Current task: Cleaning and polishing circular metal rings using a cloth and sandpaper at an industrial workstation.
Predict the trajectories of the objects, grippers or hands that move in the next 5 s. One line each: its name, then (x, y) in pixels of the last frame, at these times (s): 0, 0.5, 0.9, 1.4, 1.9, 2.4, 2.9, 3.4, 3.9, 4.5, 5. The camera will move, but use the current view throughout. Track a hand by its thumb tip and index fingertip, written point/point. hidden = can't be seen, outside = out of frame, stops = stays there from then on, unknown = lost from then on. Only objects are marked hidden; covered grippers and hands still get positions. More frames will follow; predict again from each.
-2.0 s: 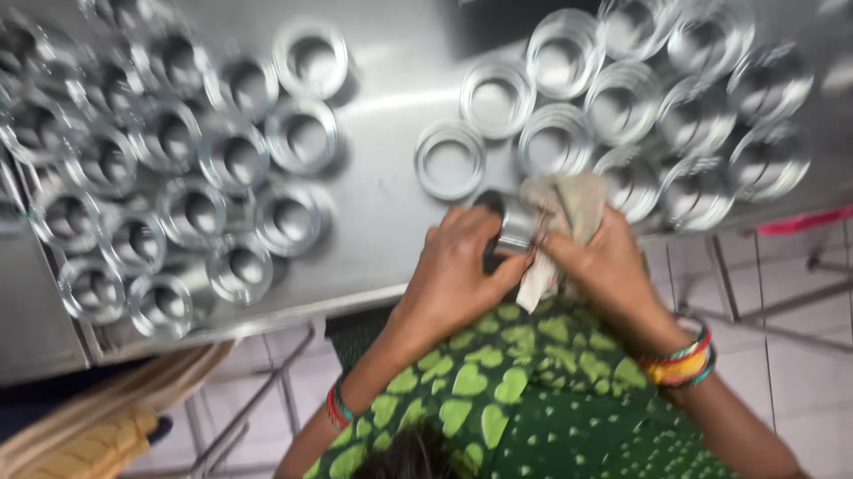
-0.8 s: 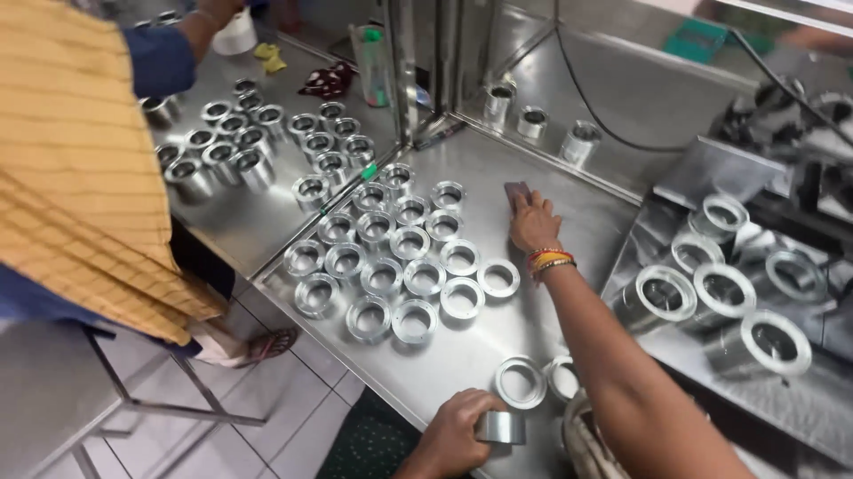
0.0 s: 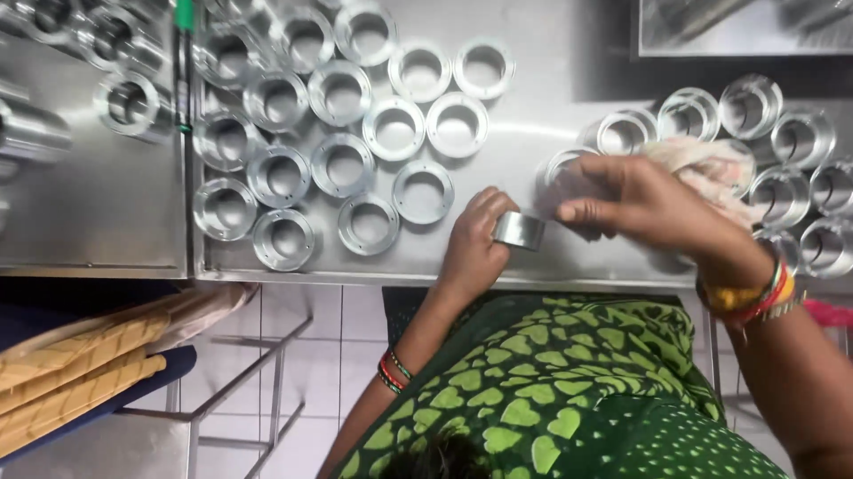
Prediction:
patterned beige cloth: (700, 173) (700, 173) (700, 173) (700, 173) (700, 173) (700, 173) (700, 173) (700, 173) (700, 173) (700, 173) (684, 164)
brown sandpaper piece: (560, 197) (549, 239) (546, 246) (533, 259) (548, 270) (626, 162) (578, 253) (564, 226) (575, 267) (610, 143) hidden
metal ring: (518, 230) (518, 237) (515, 245) (524, 258) (530, 265) (532, 256) (546, 238) (541, 244) (545, 248) (552, 251) (555, 252)
left hand: (497, 240)/(511, 213) (501, 241)/(513, 214) (504, 250)/(514, 223) (523, 267)/(530, 242) (526, 261)/(530, 243) (507, 266)/(521, 242) (569, 279)/(552, 251) (561, 284)/(549, 256) (557, 282)/(548, 260) (572, 287)/(548, 266) (568, 293)/(552, 262)
right hand: (562, 212)/(553, 200) (536, 250)/(538, 232) (533, 262)/(543, 246) (524, 276)/(546, 264) (534, 281)/(549, 263) (607, 160)/(620, 161) (581, 235)/(581, 233) (556, 222)/(583, 235) (560, 239)/(590, 254) (616, 123)/(625, 129) (659, 204)/(686, 166)

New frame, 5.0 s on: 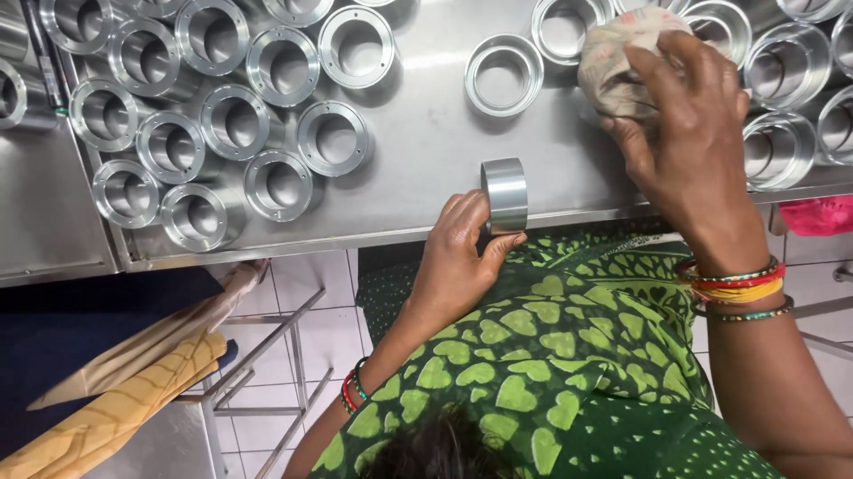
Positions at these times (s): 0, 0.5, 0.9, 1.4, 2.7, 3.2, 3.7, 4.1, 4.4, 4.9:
patterned beige cloth: (629, 60) (686, 78) (531, 166) (582, 187) (594, 186) (569, 204) (571, 247) (624, 174) (617, 173) (620, 159)
metal ring: (504, 196) (504, 189) (505, 205) (547, 185) (384, 162) stops
metal ring: (504, 75) (504, 75) (504, 75) (504, 75) (470, 104) (553, 196) (562, 191) (556, 158) (536, 129) (526, 120)
left hand: (525, 240)/(505, 208) (518, 222)/(508, 209) (519, 237)/(510, 221) (555, 241)/(545, 207) (466, 166)/(488, 126) (542, 248)/(542, 211) (552, 243)/(546, 205) (527, 196)/(526, 142) (510, 156)/(516, 76) (492, 103)/(486, 52)
right hand: (620, 118)/(643, 63) (712, 75)/(721, 67) (548, 210)/(518, 172) (560, 194)/(555, 138) (603, 194)/(626, 96) (550, 197)/(532, 137) (552, 199)/(533, 154) (584, 178)/(608, 94) (563, 182)/(599, 79) (586, 165)/(620, 79)

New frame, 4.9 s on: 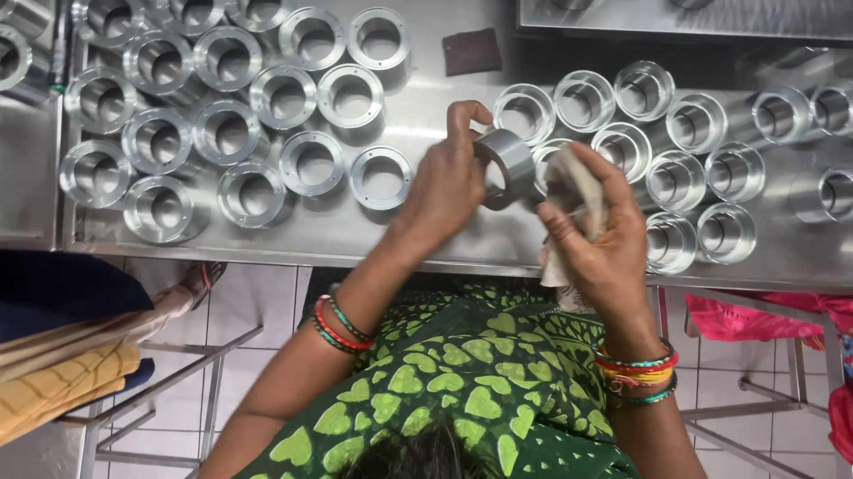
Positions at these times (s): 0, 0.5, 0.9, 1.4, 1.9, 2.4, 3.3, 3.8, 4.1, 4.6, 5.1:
patterned beige cloth: (573, 206) (642, 239) (527, 226) (548, 222) (557, 257) (558, 244) (591, 250) (565, 293) (563, 250) (577, 269) (641, 255)
metal ring: (504, 168) (443, 136) stops
metal ring: (553, 162) (559, 167) (517, 222) (532, 230) (546, 213) (509, 180) (438, 201) stops
metal ring: (524, 114) (524, 114) (524, 114) (524, 114) (524, 114) (524, 114) (519, 133) (568, 222) (553, 230) (566, 197) (503, 172)
left hand: (477, 151)/(479, 110) (496, 181)/(525, 156) (520, 247)/(520, 223) (539, 269)/(541, 250) (532, 261)/(524, 219) (495, 187)/(496, 132) (505, 171)/(515, 161) (544, 262)/(554, 234) (547, 264)/(545, 244) (540, 238)/(540, 192) (491, 152)/(510, 127)
right hand: (547, 209)/(579, 148) (630, 229)/(671, 167) (549, 245)/(538, 201) (540, 238)/(538, 186) (563, 230)/(558, 171) (526, 225)/(558, 162) (573, 226)/(601, 172) (555, 216)/(553, 173) (555, 223)/(558, 175) (565, 215)/(592, 162) (634, 217)/(674, 171)

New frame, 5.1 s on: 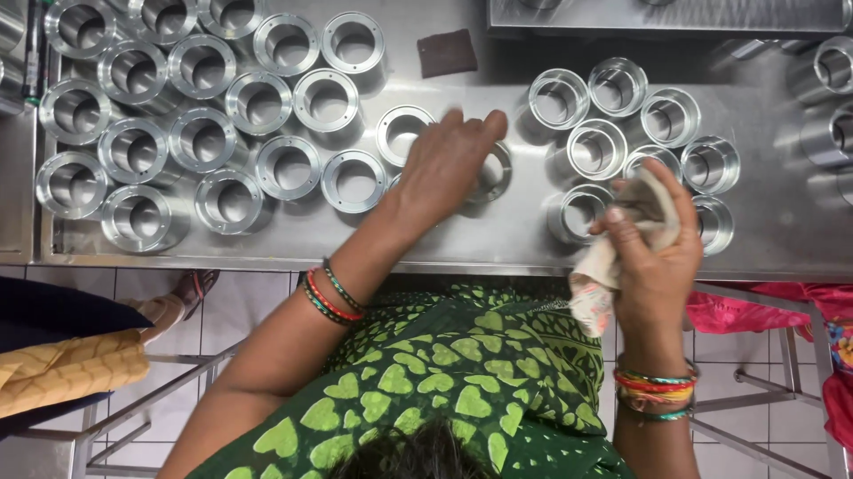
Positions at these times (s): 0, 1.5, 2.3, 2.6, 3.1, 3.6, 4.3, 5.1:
patterned beige cloth: (620, 246) (552, 300) (586, 249) (617, 245) (607, 242) (550, 271) (551, 258) (675, 250)
metal ring: (482, 170) (455, 140) stops
metal ring: (584, 213) (554, 227) (503, 196) (474, 214) (484, 211) stops
metal ring: (558, 98) (558, 98) (558, 98) (558, 98) (543, 106) (570, 198) (561, 193) (516, 122)
left hand: (471, 152)/(488, 127) (537, 276)/(538, 252) (492, 183)/(507, 149) (480, 197)/(484, 197) (518, 154)/(537, 121) (540, 240)/(547, 209) (545, 242)/(544, 203) (508, 100)/(529, 84)
right hand: (611, 209)/(647, 163) (553, 237)/(546, 184) (575, 218)/(612, 167) (611, 218)/(650, 173) (605, 218)/(645, 163) (559, 204)/(565, 150) (562, 213)/(570, 161) (673, 218)/(721, 175)

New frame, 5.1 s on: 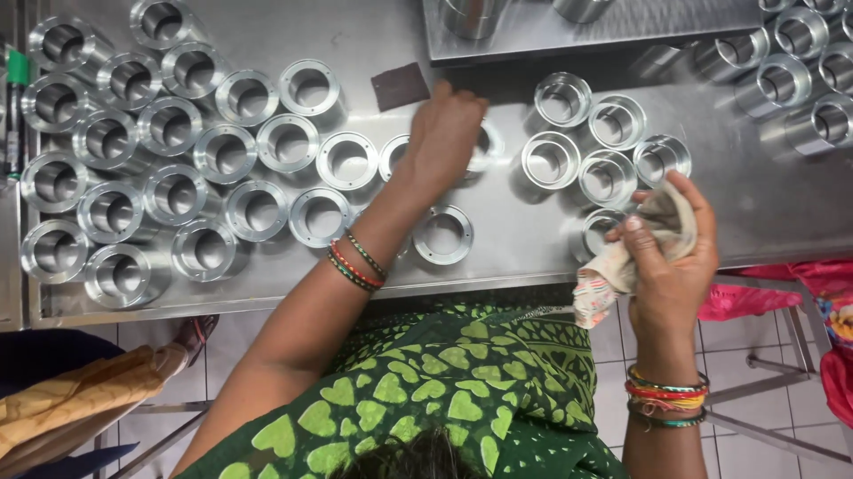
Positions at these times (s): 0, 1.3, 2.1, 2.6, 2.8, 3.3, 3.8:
patterned beige cloth: (633, 250) (537, 242) (522, 274) (538, 243) (544, 275) (539, 255) (536, 250)
metal ring: (473, 144) (442, 124) stops
metal ring: (604, 234) (515, 231) (507, 193) (475, 211) (467, 188) (476, 167) (476, 167)
left hand: (465, 124)/(482, 108) (526, 263)/(530, 245) (482, 200)/(491, 149) (460, 195)/(478, 178) (463, 191)/(481, 155) (492, 276)/(505, 270) (488, 286)/(502, 285)
right hand: (626, 220)/(664, 176) (548, 241)/(528, 179) (514, 239)/(547, 194) (527, 233)/(540, 202) (543, 243)/(557, 207) (550, 222)/(556, 197) (548, 229)/(550, 203)

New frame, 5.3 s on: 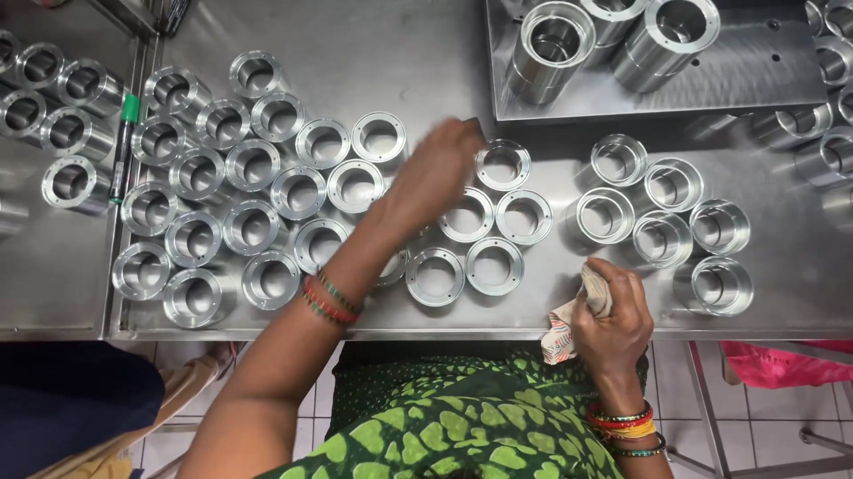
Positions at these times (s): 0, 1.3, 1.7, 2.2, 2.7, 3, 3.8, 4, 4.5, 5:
patterned beige cloth: (576, 317) (572, 310) (572, 314) (571, 317) (572, 314) (569, 309) (681, 347) (582, 298) (535, 325) (550, 301)
metal ring: (494, 266) (489, 242) (461, 144) (417, 93) (415, 145) (407, 144) (433, 138) stops
metal ring: (503, 165) (501, 146) (420, 49) (353, 29) (369, 48) (365, 46) (416, 43) stops
metal ring: (522, 217) (525, 202) (465, 79) (406, 39) (408, 87) (402, 84) (444, 81) stops
metal ring: (661, 238) (661, 238) (661, 238) (661, 238) (661, 238) (661, 238) (593, 277) (565, 266) (541, 291) (533, 290)
metal ring: (378, 137) (378, 137) (362, 113) (313, 83) (320, 73) (327, 67) stops
left hand: (473, 174)/(487, 150) (483, 237)/(505, 205) (456, 146)/(459, 86) (407, 100)/(402, 48) (399, 148)/(397, 99) (392, 156)/(398, 103) (570, 306)/(584, 294) (549, 295)/(547, 271) (531, 329)/(535, 313) (536, 334)/(521, 310)
right hand: (589, 288)/(594, 258) (584, 287)/(590, 257) (585, 286)/(589, 259) (586, 291)/(592, 262) (588, 294)/(595, 261) (584, 289)/(594, 255) (695, 327)/(734, 294) (583, 307)/(613, 263) (533, 306)/(533, 251) (544, 305)/(549, 245)

